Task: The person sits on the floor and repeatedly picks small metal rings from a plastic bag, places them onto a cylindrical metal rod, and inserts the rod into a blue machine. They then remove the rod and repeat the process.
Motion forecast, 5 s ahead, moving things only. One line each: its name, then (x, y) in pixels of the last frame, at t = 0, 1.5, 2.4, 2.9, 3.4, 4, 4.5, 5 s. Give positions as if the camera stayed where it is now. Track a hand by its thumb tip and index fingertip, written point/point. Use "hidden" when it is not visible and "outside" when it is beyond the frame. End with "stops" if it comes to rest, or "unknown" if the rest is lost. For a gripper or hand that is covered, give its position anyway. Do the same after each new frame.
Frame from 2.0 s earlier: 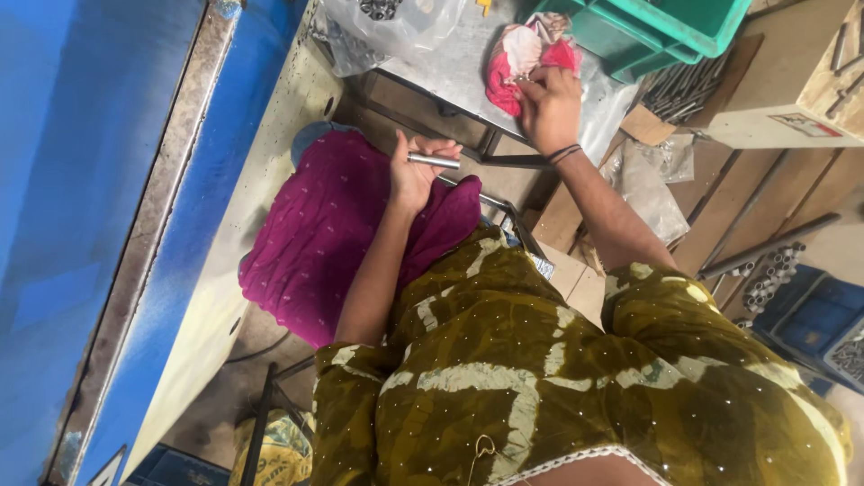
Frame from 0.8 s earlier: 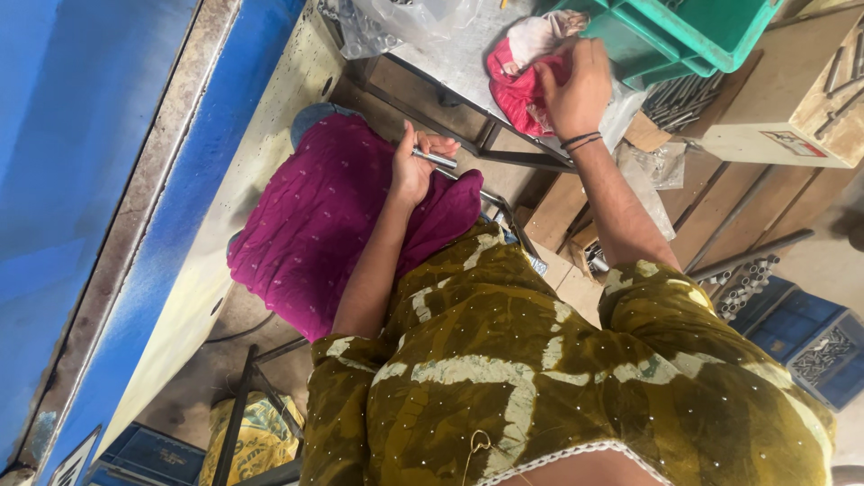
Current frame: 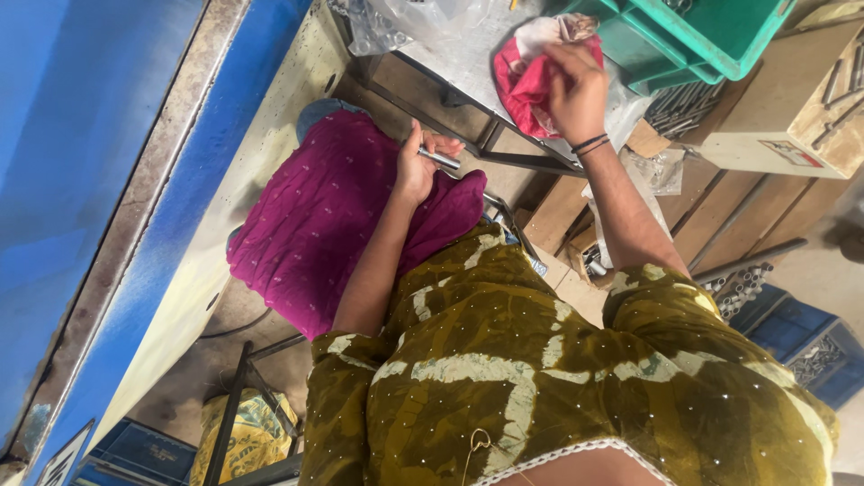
cylindrical metal rod: (439, 158) (440, 159) (440, 155) (441, 155) (442, 154) (435, 152) (360, 165) (320, 191)
small metal ring: hidden hidden hidden hidden hidden (568, 60) (369, 119) (308, 174)
left hand: (409, 122)/(427, 149) (412, 122)/(428, 150) (416, 121)/(438, 138) (417, 121)/(436, 140) (420, 118)/(437, 138) (414, 116)/(428, 117) (318, 158)/(351, 136) (293, 197)/(315, 173)
right hand: (553, 72)/(546, 48) (541, 93)/(542, 86) (544, 110)/(550, 105) (544, 90)/(556, 92) (545, 85)/(548, 78) (577, 53)/(571, 54) (382, 114)/(375, 114) (314, 171)/(309, 165)

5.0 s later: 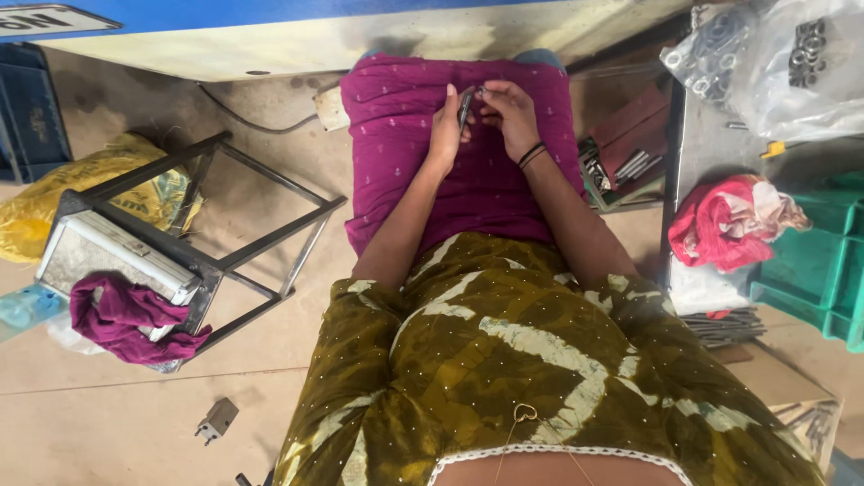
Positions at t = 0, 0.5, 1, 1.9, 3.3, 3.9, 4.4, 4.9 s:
cylindrical metal rod: (464, 111) (481, 111) (481, 114) (477, 115) (486, 119) (490, 123) (486, 130) (486, 134)
small metal ring: (481, 92) (490, 104) (488, 106) (483, 105) (468, 115) (474, 120) (470, 130) (472, 133)
left hand: (449, 91)/(473, 96) (465, 94)/(488, 99) (466, 94)/(489, 102) (473, 97)/(488, 100) (463, 115)/(470, 107) (470, 119)/(471, 119) (469, 124)/(471, 129) (473, 125)/(470, 138)
right hand: (489, 95)/(488, 87) (492, 114)/(490, 93) (490, 116)/(487, 97) (483, 120)/(488, 89) (489, 130)/(491, 116) (490, 131)/(491, 117) (487, 136)/(487, 124) (483, 140)/(485, 129)

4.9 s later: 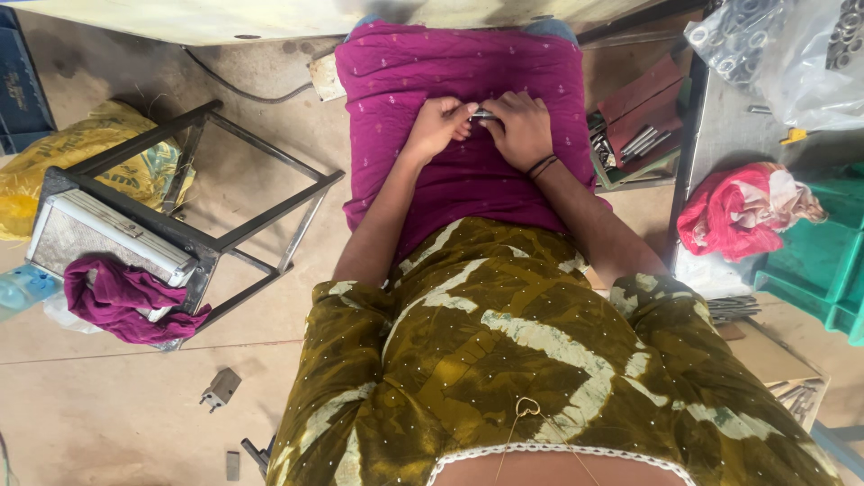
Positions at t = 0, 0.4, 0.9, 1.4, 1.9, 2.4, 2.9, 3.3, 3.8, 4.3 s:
cylindrical metal rod: (487, 115) (485, 110) (485, 107) (496, 104) (494, 105) (501, 96) (503, 100) (529, 105) (715, 193) (783, 212)
small metal ring: (473, 112) (470, 110) (474, 107) (484, 101) (473, 102) (471, 96) (481, 96) (492, 103) hidden hidden
left hand: (473, 104)/(470, 118) (470, 98)/(472, 108) (474, 111)/(477, 102) (467, 98)/(481, 96) (468, 99)/(478, 97) (462, 91)/(473, 91) (470, 94)/(484, 88) (494, 102)/(498, 102) (620, 159)/(615, 152) (652, 188)/(637, 176)
right hand: (484, 121)/(486, 110) (482, 118)/(485, 105) (484, 116)/(485, 101) (493, 104)/(497, 91) (476, 110)/(486, 99) (479, 104)/(502, 100) (489, 103)/(495, 96) (514, 103)/(521, 99) (703, 200)/(724, 188) (778, 211)/(790, 213)

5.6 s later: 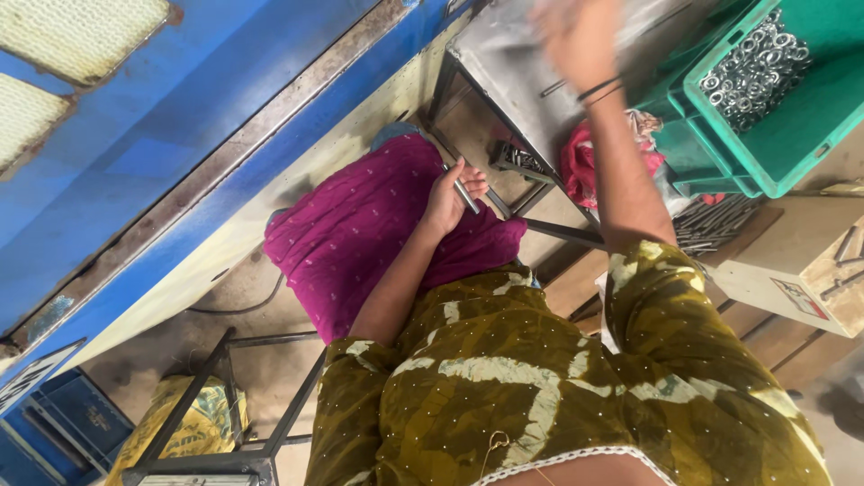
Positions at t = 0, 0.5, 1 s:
clear plastic bag of metal rings: (547, 19) (543, 43) (543, 43)
right hand: (550, 14)/(558, 10) (505, 90)/(508, 65) (510, 66)/(506, 41)

